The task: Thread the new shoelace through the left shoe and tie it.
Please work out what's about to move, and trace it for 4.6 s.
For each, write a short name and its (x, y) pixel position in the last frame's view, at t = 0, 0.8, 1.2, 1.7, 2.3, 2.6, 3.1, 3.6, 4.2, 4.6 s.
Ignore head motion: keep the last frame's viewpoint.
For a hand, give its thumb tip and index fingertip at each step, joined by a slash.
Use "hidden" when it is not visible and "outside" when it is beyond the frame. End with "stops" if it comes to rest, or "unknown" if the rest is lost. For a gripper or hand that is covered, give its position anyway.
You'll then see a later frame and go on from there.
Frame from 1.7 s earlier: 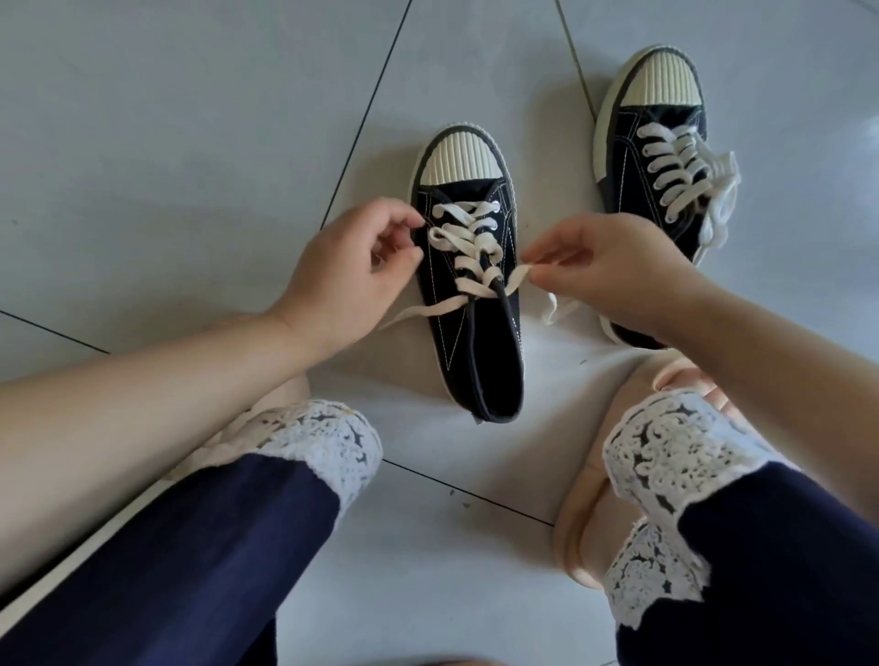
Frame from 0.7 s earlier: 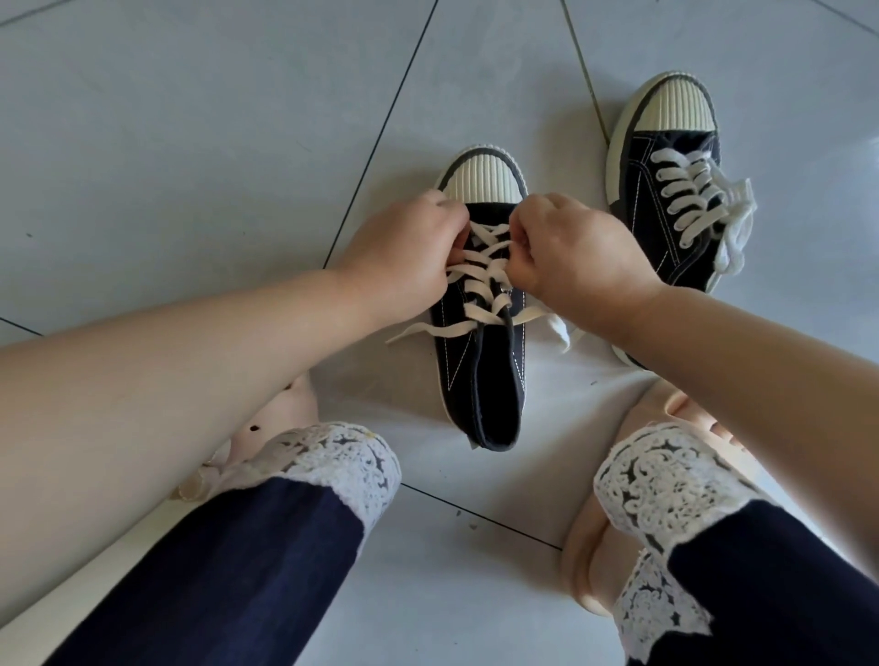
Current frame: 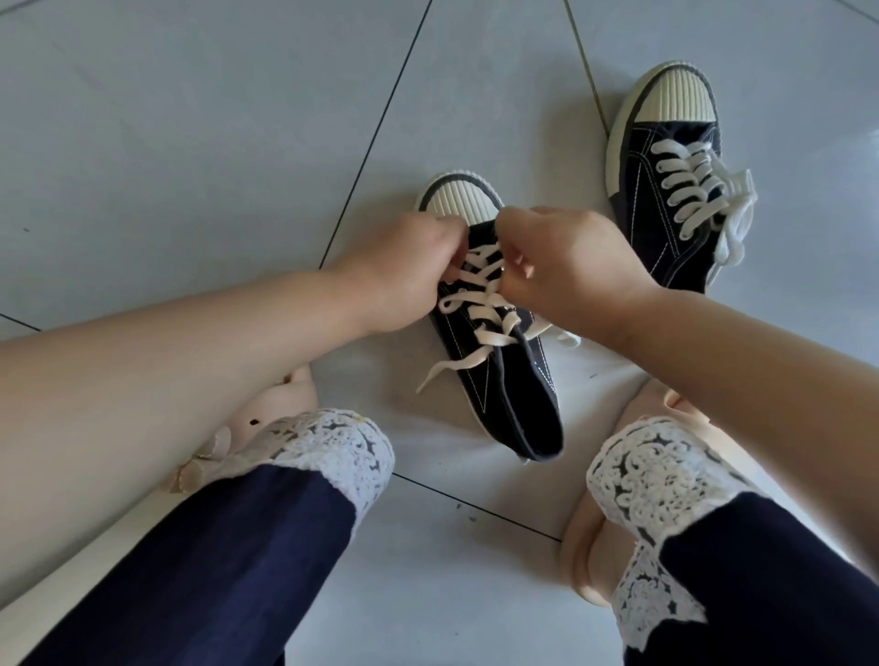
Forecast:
black canvas sneaker (left foot): (488, 316) (460, 302) (461, 302) (463, 303) (466, 309) (463, 309) (462, 308) (462, 309) (459, 330) (455, 331)
white shoelace: (483, 298) (464, 284) (466, 284) (468, 286) (473, 293) (467, 290) (465, 292) (465, 291) (465, 313) (457, 314)
left hand: (431, 257)/(448, 251) (453, 247)/(436, 244) (441, 253)/(446, 235) (430, 244)/(436, 237) (438, 271)/(434, 267) (444, 267)/(430, 256) (427, 305)/(445, 273) (438, 296)/(442, 277) (399, 288)/(419, 297) (424, 304)/(426, 294)
right hand: (509, 256)/(506, 246) (508, 238)/(496, 242) (485, 267)/(491, 252) (495, 244)/(496, 241) (509, 272)/(515, 270) (501, 272)/(515, 262) (486, 282)/(482, 270) (490, 291)/(484, 269) (493, 294)/(489, 294) (477, 307)/(474, 295)

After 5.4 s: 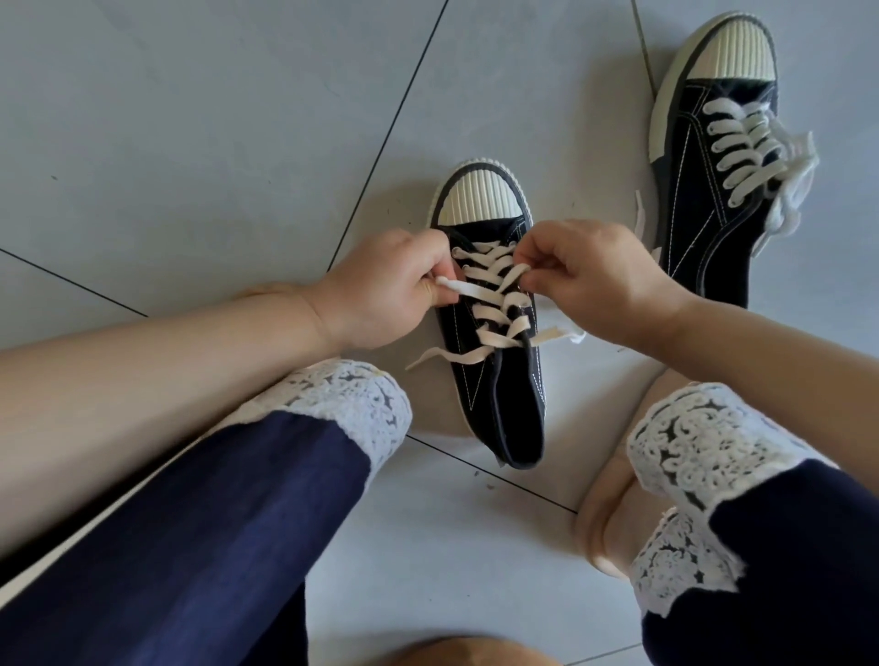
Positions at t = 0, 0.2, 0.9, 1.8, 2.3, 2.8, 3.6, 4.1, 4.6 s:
black canvas sneaker (left foot): (490, 312) (494, 314) (504, 278) (493, 276) (499, 284) (499, 284) (498, 286) (505, 295) (503, 296)
white shoelace: (497, 298) (501, 301) (510, 268) (503, 263) (509, 270) (508, 270) (505, 273) (508, 277) (509, 283)
left hand: (451, 287)/(440, 281) (454, 290)/(444, 287) (490, 273)/(500, 247) (480, 274)/(481, 264) (473, 275)/(472, 272) (466, 283)/(490, 266) (467, 293)/(482, 277) (468, 287)/(474, 280) (481, 324)/(489, 307)
right hand: (518, 272)/(516, 264) (523, 269)/(526, 274) (530, 271)/(527, 254) (522, 267)/(526, 258) (547, 238)/(548, 245) (530, 292)/(527, 272) (524, 287)/(526, 270) (533, 276)/(535, 272) (525, 314)/(533, 298)

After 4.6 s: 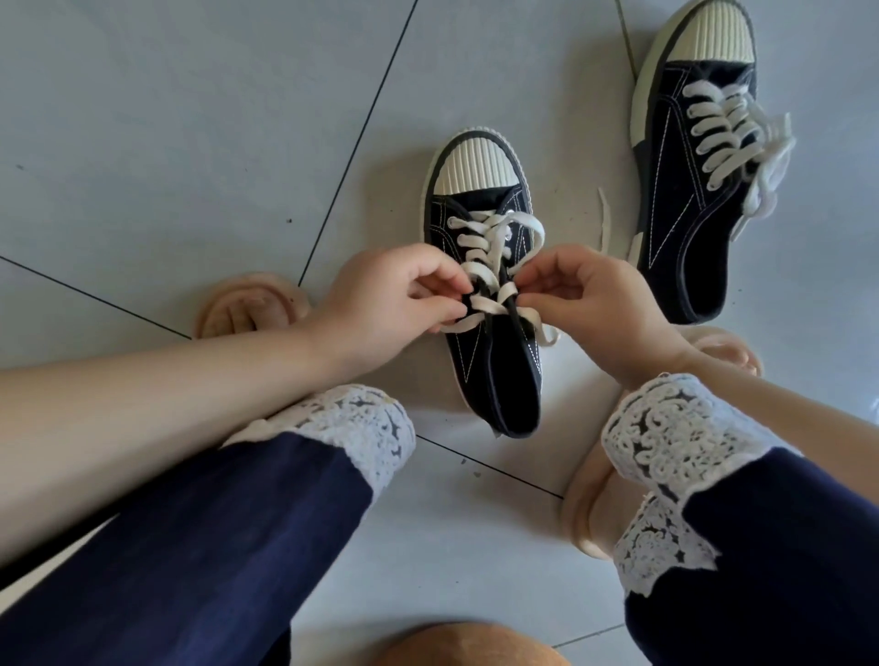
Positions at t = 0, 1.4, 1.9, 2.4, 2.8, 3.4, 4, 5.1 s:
black canvas sneaker (left foot): (485, 283) (482, 285) (481, 287) (485, 286) (499, 298) (494, 280) (503, 284) (485, 272)
white shoelace: (490, 269) (485, 273) (487, 275) (492, 275) (507, 279) (511, 266) (519, 268) (489, 268)
left hand: (463, 311)/(471, 294) (447, 315)/(463, 292) (456, 293)/(442, 299) (450, 298)/(455, 298) (461, 297)/(460, 300) (524, 310)/(504, 238) (515, 299)/(506, 255) (440, 276)/(447, 269)
right hand: (508, 301)/(515, 284) (505, 308)/(500, 282) (514, 291)/(520, 295) (515, 282)/(520, 289) (529, 268)/(538, 274) (517, 294)/(529, 277) (536, 306)/(551, 289) (525, 290)/(546, 278)

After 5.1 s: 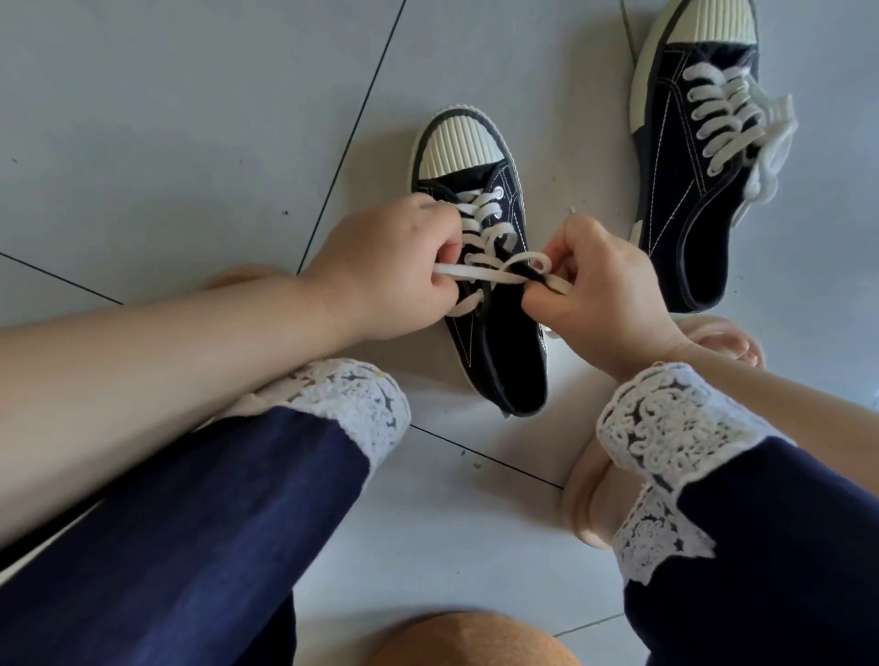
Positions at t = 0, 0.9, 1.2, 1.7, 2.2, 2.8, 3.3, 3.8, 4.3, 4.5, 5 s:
black canvas sneaker (left foot): (482, 261) (479, 260) (476, 260) (474, 260) (473, 259) (462, 265) (455, 264) (442, 271) stops
white shoelace: (486, 257) (482, 254) (481, 254) (480, 255) (480, 254) (467, 254) (462, 249) (452, 255) (451, 263) (450, 264) (446, 254)
left hand: (437, 266)/(444, 259) (442, 263)/(422, 267) (468, 287)/(463, 253) (432, 268)/(436, 263) (467, 309)/(450, 300) (355, 298)/(357, 303) (448, 300)/(437, 313) (407, 290)/(398, 305) (385, 255)/(367, 264) (383, 235)/(391, 247) (444, 207)/(451, 185)
right hand: (523, 279)/(544, 267) (525, 280)/(548, 273) (521, 282)/(545, 277) (525, 279)/(542, 276) (530, 281)/(526, 279) (622, 244)/(619, 258) (489, 286)/(485, 284) (536, 273)/(539, 303) (545, 271)/(535, 271) (585, 214)/(570, 217) (461, 139)/(431, 84)

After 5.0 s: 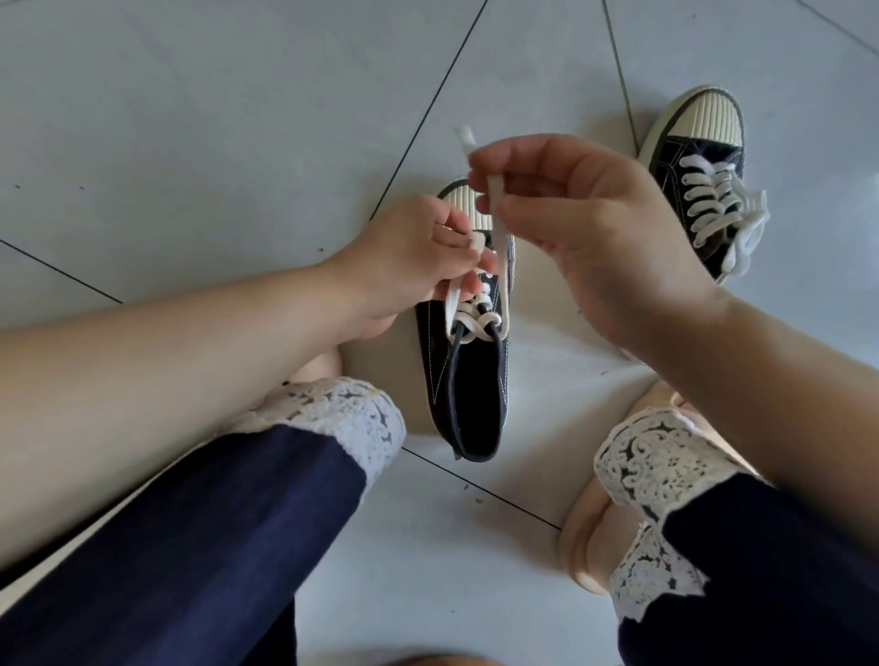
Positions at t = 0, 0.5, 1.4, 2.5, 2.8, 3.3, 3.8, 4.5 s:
left hand: (472, 258)/(480, 240) (480, 251)/(486, 263) (470, 260)/(473, 243) (483, 266)/(488, 298) (487, 273)/(495, 291) (472, 311)/(478, 292) (465, 280)/(471, 274) (460, 294)/(443, 287)
right hand: (499, 208)/(478, 164) (487, 233)/(496, 239) (497, 266)/(500, 285) (478, 281)/(486, 278) (472, 301)/(467, 262) (517, 366)/(527, 375) (480, 306)/(464, 303) (508, 278)/(513, 285)

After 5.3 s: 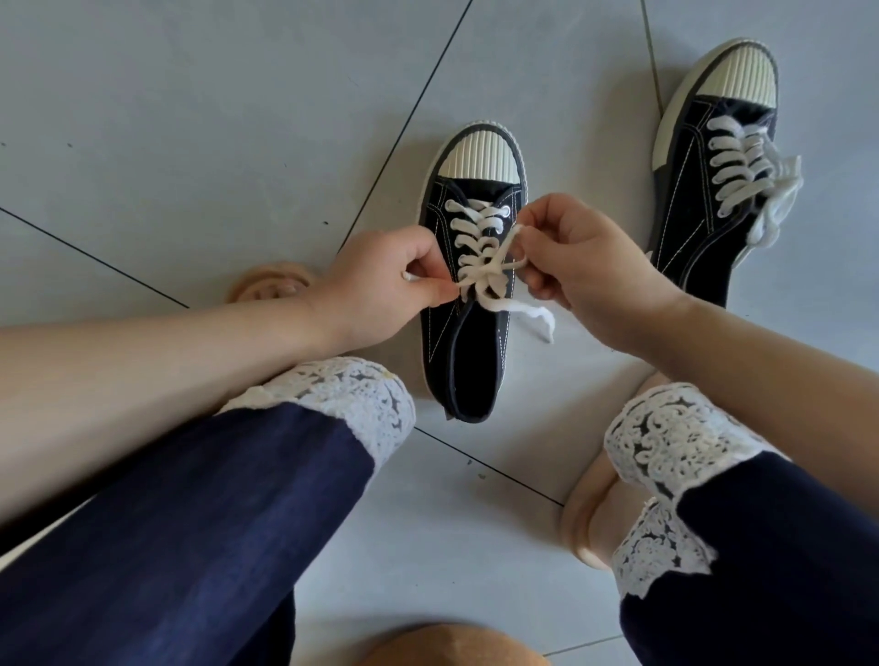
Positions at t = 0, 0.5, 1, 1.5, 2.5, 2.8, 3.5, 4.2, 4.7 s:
black canvas sneaker (left foot): (471, 273) (471, 273) (471, 273) (471, 273) (547, 242) (553, 242) (560, 248) (578, 254) (663, 184)
black canvas sneaker (right foot): (714, 184) (714, 184) (714, 184) (714, 184) (633, 207) (634, 217) (641, 218) (641, 209) (703, 136)
white shoelace: (485, 271) (481, 272) (479, 274) (483, 265) (543, 233) (547, 234) (545, 238) (576, 238) (620, 178)
left hand: (455, 289)/(443, 286) (453, 290)/(441, 287) (429, 292)/(420, 293) (455, 307)/(441, 255) (562, 263)/(516, 204) (564, 258)/(535, 206) (565, 261)/(536, 209) (582, 265)/(566, 219) (560, 202)/(575, 171)
right hand: (519, 235)/(516, 235) (509, 271)/(516, 271) (580, 242)/(573, 240) (614, 267)/(616, 244) (598, 320)/(603, 272) (610, 338)/(605, 293) (571, 318)/(609, 270) (604, 299)/(606, 273) (686, 239)/(671, 216)

